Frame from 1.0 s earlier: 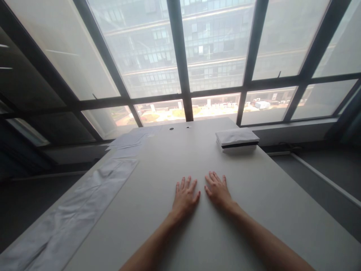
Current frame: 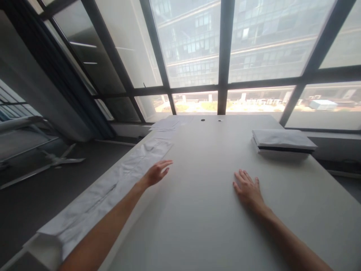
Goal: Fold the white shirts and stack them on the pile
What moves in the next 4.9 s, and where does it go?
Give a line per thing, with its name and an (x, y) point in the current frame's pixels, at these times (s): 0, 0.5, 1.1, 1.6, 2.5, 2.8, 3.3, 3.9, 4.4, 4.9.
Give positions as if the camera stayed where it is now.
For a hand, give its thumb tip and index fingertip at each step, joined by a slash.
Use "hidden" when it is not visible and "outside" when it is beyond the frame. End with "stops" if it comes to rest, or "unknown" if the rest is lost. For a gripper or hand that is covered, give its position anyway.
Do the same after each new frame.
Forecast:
white long-sleeved collared shirt: (117, 183) (125, 189) (197, 182) (212, 164) (215, 178) (214, 178) (213, 178) (218, 180) stops
left hand: (169, 168)/(174, 163) (143, 196)/(148, 184) (217, 184)/(214, 172) (221, 157)/(217, 150) (207, 191)/(207, 178) (209, 186)/(208, 178) unknown
right hand: (236, 183)/(235, 174) (236, 183)/(236, 175) (236, 178)/(237, 168) (229, 187)/(224, 179) (232, 183)/(229, 184) (218, 196)/(213, 182) (219, 191)/(217, 181) unknown

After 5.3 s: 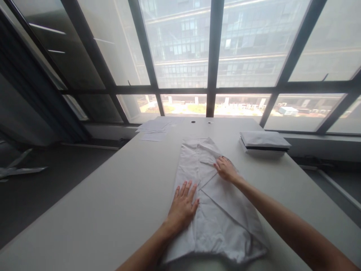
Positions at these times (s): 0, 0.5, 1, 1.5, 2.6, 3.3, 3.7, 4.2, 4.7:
white long-sleeved collared shirt: (210, 188) (214, 188) (212, 187) (212, 187) (200, 187) (200, 187) (202, 188) stops
right hand: (215, 165)/(216, 161) (230, 155)/(230, 151) (222, 176)/(223, 167) (223, 176)/(222, 168) (223, 177)/(222, 168) (219, 177)/(219, 169) (219, 181)/(218, 170) (221, 181)/(220, 171) (224, 181)/(220, 167)

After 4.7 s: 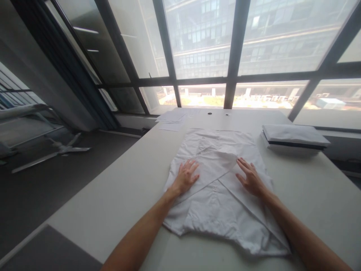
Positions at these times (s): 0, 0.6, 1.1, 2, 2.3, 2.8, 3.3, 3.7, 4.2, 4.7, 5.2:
left hand: (198, 175)/(200, 165) (198, 179)/(209, 172) (200, 178)/(207, 172) (197, 182)/(192, 183) (158, 177)/(152, 182) (149, 173)/(154, 163) (151, 178)/(152, 169) (165, 175)/(167, 165) (193, 174)/(195, 165) (202, 177)/(204, 167) (202, 177)/(204, 167)
right hand: (239, 174)/(236, 159) (217, 205)/(205, 195) (231, 181)/(228, 172) (231, 181)/(228, 173) (230, 181)/(227, 172) (231, 182)/(229, 173) (232, 181)/(228, 173) (231, 181)/(229, 173) (229, 180)/(228, 171) (228, 180)/(226, 180) (276, 175)/(275, 177)

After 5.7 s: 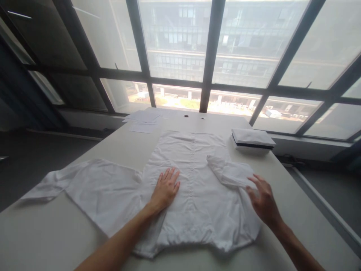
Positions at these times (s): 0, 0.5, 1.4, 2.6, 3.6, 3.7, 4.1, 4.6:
white long-sleeved collared shirt: (191, 182) (191, 183) (190, 182) (192, 182) (192, 184) (192, 184) (192, 186) (192, 191)
left hand: (178, 183)/(179, 173) (178, 182)/(179, 173) (178, 183)/(179, 173) (178, 183)/(179, 173) (182, 196)/(186, 185) (179, 206)/(184, 194) (169, 225)/(178, 204) (171, 230)/(176, 212)
right hand: (248, 188)/(247, 180) (256, 187)/(256, 179) (262, 183)/(265, 177) (252, 186)/(254, 177) (230, 198)/(226, 196) (220, 206)/(216, 206) (208, 221)/(203, 207) (210, 225)/(207, 217)

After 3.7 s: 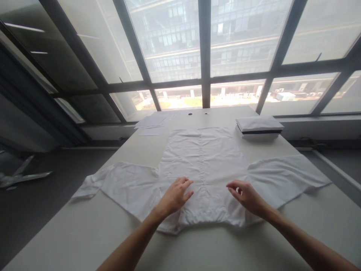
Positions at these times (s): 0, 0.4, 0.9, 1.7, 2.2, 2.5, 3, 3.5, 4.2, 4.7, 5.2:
left hand: (192, 192)/(196, 183) (186, 209)/(191, 191) (187, 210)/(190, 196) (208, 205)/(212, 189) (208, 192)/(209, 178) (191, 167)/(198, 164) (188, 166)/(196, 164) stops
right hand: (229, 189)/(226, 190) (220, 202)/(214, 192) (222, 204)/(218, 199) (212, 207)/(208, 190) (211, 213)/(208, 192) (211, 213)/(207, 191) (212, 182)/(199, 187) (251, 147)/(243, 145) (246, 142)/(234, 141) (219, 154)/(210, 152) (256, 158)/(246, 153)

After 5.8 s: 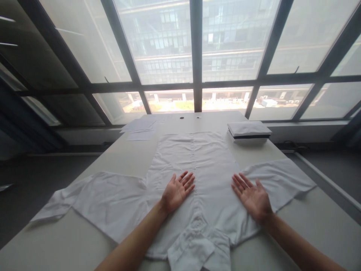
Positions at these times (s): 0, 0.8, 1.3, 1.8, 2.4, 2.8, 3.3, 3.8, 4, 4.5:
left hand: (177, 174)/(186, 171) (177, 174)/(186, 170) (177, 174)/(186, 171) (178, 174)/(186, 172) (178, 174)/(186, 171) (178, 174)/(185, 171) (165, 177)/(172, 172) (155, 171)/(160, 163) (178, 168)/(184, 164) (179, 169)/(185, 164)
right hand: (253, 178)/(241, 173) (264, 196)/(252, 187) (215, 170)/(206, 165) (235, 159)/(228, 155) (214, 166)/(204, 164) (222, 167)/(215, 164) (226, 166)/(219, 162) stops

